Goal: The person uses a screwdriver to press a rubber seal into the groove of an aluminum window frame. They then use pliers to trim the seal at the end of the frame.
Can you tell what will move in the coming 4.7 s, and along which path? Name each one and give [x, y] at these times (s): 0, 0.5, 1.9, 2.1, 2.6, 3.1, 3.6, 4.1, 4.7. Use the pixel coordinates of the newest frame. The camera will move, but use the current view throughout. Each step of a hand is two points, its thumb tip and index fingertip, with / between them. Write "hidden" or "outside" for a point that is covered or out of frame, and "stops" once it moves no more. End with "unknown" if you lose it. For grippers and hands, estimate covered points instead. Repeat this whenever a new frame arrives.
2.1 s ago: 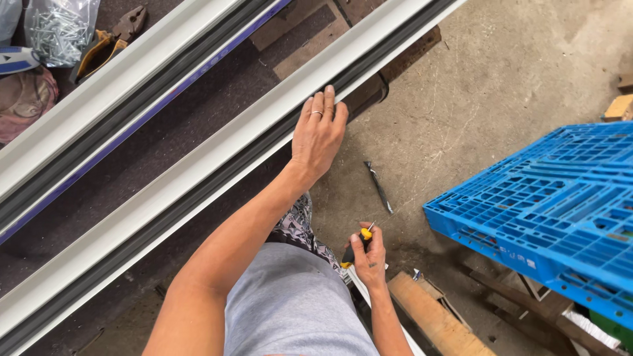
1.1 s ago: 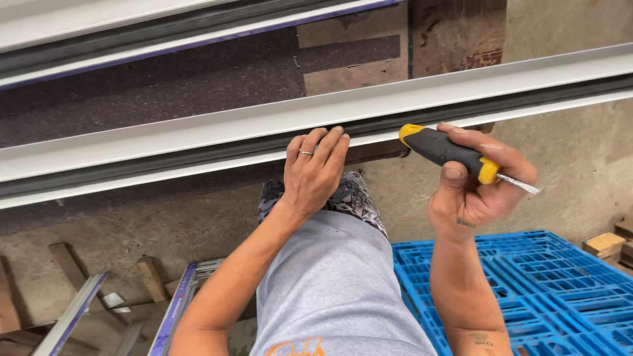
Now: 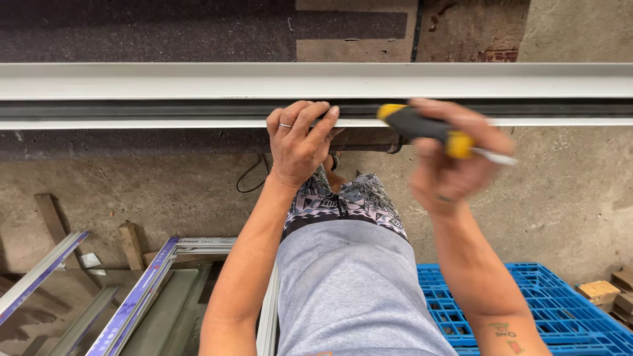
black and yellow screwdriver: [439, 133] [429, 133] [484, 111] [422, 137] [413, 98] [438, 82] [436, 78] [438, 75] [445, 97]
left hand: [332, 121]/[336, 108] [330, 122]/[335, 109] [340, 126]/[328, 101] [344, 124]/[330, 93] [353, 111]/[344, 98] [363, 114]/[355, 98] [373, 109]/[380, 96] [375, 102]/[378, 94] [375, 111]/[372, 111]
right hand: [413, 140]/[447, 113] [400, 140]/[429, 119] [468, 106]/[492, 67] [415, 152]/[427, 109] [417, 115]/[416, 88] [435, 81]/[432, 79] [431, 71]/[426, 83] [440, 78]/[429, 77] [446, 112]/[440, 91]

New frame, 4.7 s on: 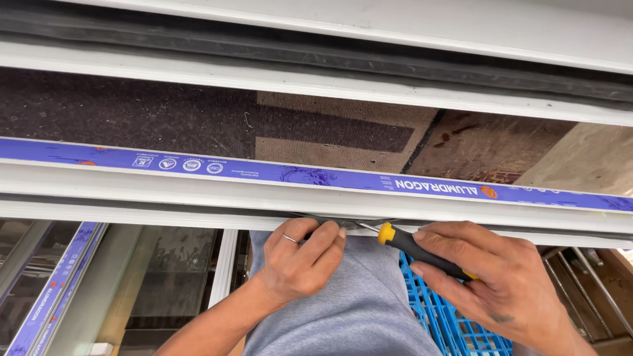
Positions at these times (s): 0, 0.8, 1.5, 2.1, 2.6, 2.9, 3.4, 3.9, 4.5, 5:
black and yellow screwdriver: [423, 251] [431, 252] [426, 266] [417, 264] [407, 261] [414, 249] [414, 219] [440, 229] [434, 240] [429, 251]
left hand: [341, 232]/[335, 237] [343, 232]/[343, 227] [352, 232]/[345, 234] [355, 231]/[344, 241] [355, 233]/[345, 243] [353, 230]/[339, 244] [342, 234]/[346, 214] [346, 242]/[340, 238] [349, 245]/[337, 247] [351, 242]/[343, 241]
right hand: [417, 273]/[421, 242] [433, 279]/[434, 241] [426, 296]/[428, 264] [421, 293]/[427, 250] [416, 295]/[416, 252] [423, 277]/[419, 236] [401, 247]/[414, 204] [432, 248]/[455, 216] [420, 261]/[448, 224] [409, 272]/[437, 235]

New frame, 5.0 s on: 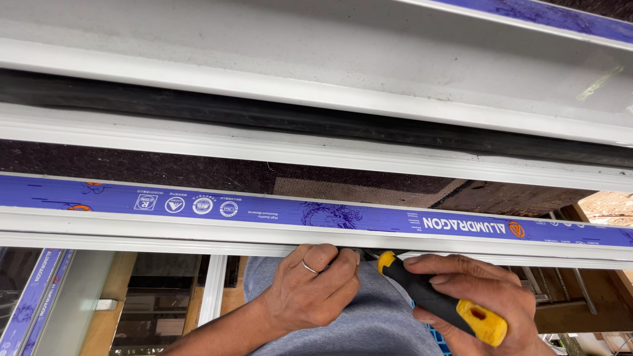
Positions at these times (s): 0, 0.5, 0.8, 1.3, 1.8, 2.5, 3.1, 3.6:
black and yellow screwdriver: [435, 293] [442, 274] [442, 268] [443, 264] [455, 261] [426, 287] [449, 267] [557, 296]
left hand: [354, 274]/[347, 275] [355, 267]/[348, 274] [356, 268]/[346, 276] [359, 258]/[353, 264] [359, 256]/[351, 264] [357, 256]/[347, 269] [360, 261]/[344, 277] [359, 265]/[362, 251]
right hand: [414, 311]/[444, 279] [428, 293]/[454, 262] [430, 286]/[454, 251] [429, 294]/[451, 250] [445, 281]/[469, 244] [401, 303]/[430, 267] [432, 284]/[457, 248] [545, 314]/[566, 271]

